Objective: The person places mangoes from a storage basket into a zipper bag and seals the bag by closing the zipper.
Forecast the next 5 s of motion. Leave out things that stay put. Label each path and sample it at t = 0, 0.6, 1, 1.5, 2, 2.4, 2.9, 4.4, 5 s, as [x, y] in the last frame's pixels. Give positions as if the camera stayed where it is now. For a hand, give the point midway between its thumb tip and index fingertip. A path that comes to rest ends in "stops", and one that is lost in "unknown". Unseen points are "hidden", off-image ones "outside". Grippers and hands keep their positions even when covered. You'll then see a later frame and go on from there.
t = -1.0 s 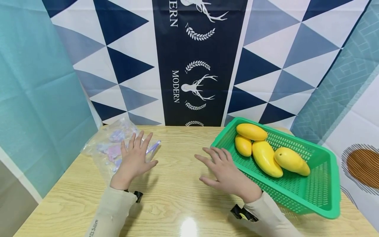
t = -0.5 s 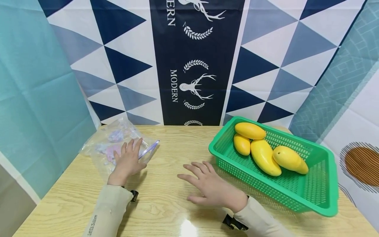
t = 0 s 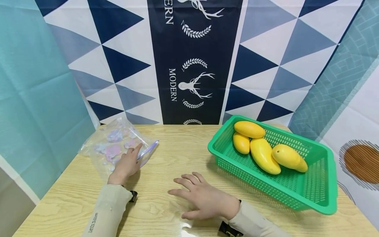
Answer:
clear zipper bag with purple rim: [115, 149] [128, 151] [153, 155] [170, 160] [179, 164] [181, 164] stops
left hand: [146, 153] [151, 149] [168, 150] [178, 148] [182, 153] [182, 152] [175, 148] [171, 145] [174, 145]
right hand: [181, 203] [192, 181] [203, 164] [201, 172] [208, 178] [216, 174] [223, 171] [223, 168] [218, 166]

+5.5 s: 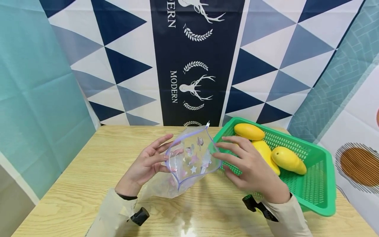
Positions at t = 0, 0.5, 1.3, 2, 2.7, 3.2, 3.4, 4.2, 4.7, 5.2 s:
large yellow mango: [288, 161] [288, 161] [288, 161] [288, 161] [288, 161] [286, 162] [286, 162] [286, 156] [284, 152] [284, 145]
left hand: [177, 147] [177, 146] [177, 147] [178, 147] [179, 148] [180, 149] [180, 149] [182, 150] stops
right hand: [224, 161] [236, 150] [257, 139] [267, 137] [276, 149] [279, 156] [280, 158] [285, 155] [287, 153] [292, 146]

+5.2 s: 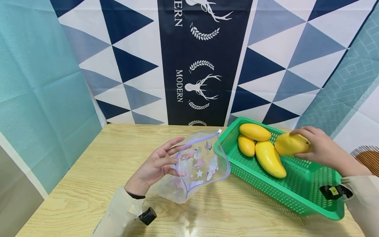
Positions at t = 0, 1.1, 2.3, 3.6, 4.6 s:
large yellow mango: [293, 144] [276, 135] [263, 134] [251, 142] [224, 157]
right hand: [300, 147] [290, 136] [281, 137] [277, 146] [243, 161]

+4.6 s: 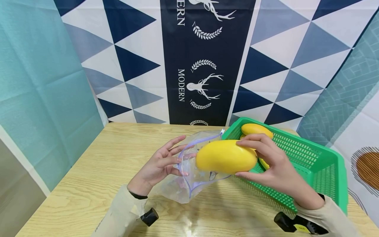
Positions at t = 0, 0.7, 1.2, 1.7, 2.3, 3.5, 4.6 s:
large yellow mango: [226, 157] [216, 162] [209, 163] [199, 165] [189, 167] stops
right hand: [244, 161] [225, 163] [217, 162] [214, 162] [219, 160] [251, 134] [269, 132]

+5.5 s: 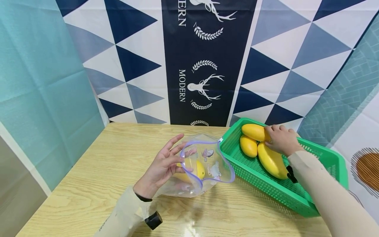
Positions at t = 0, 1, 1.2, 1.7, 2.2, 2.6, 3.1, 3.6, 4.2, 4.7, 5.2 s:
oval golden-yellow mango: [257, 133] [257, 132] [257, 132] [256, 131] [256, 131] [256, 131] [256, 131] [256, 131] [258, 128] [257, 124] [254, 120]
right hand: [271, 136] [269, 135] [269, 134] [269, 132] [269, 131] [269, 129] [268, 129] [268, 129] [271, 127] [270, 123] [268, 121]

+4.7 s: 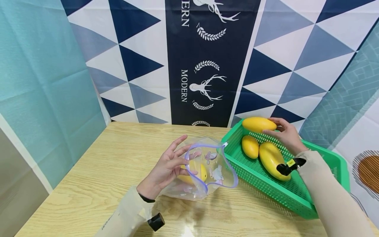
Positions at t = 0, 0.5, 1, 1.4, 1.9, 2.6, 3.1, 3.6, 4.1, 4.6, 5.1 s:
oval golden-yellow mango: [259, 125] [257, 121] [252, 120] [249, 120] [246, 120] [240, 121] [238, 121] [237, 122] [237, 126] [238, 134] [234, 144]
right hand: [272, 124] [270, 122] [265, 121] [262, 120] [260, 120] [255, 122] [254, 122] [253, 123] [255, 127] [257, 135] [254, 145]

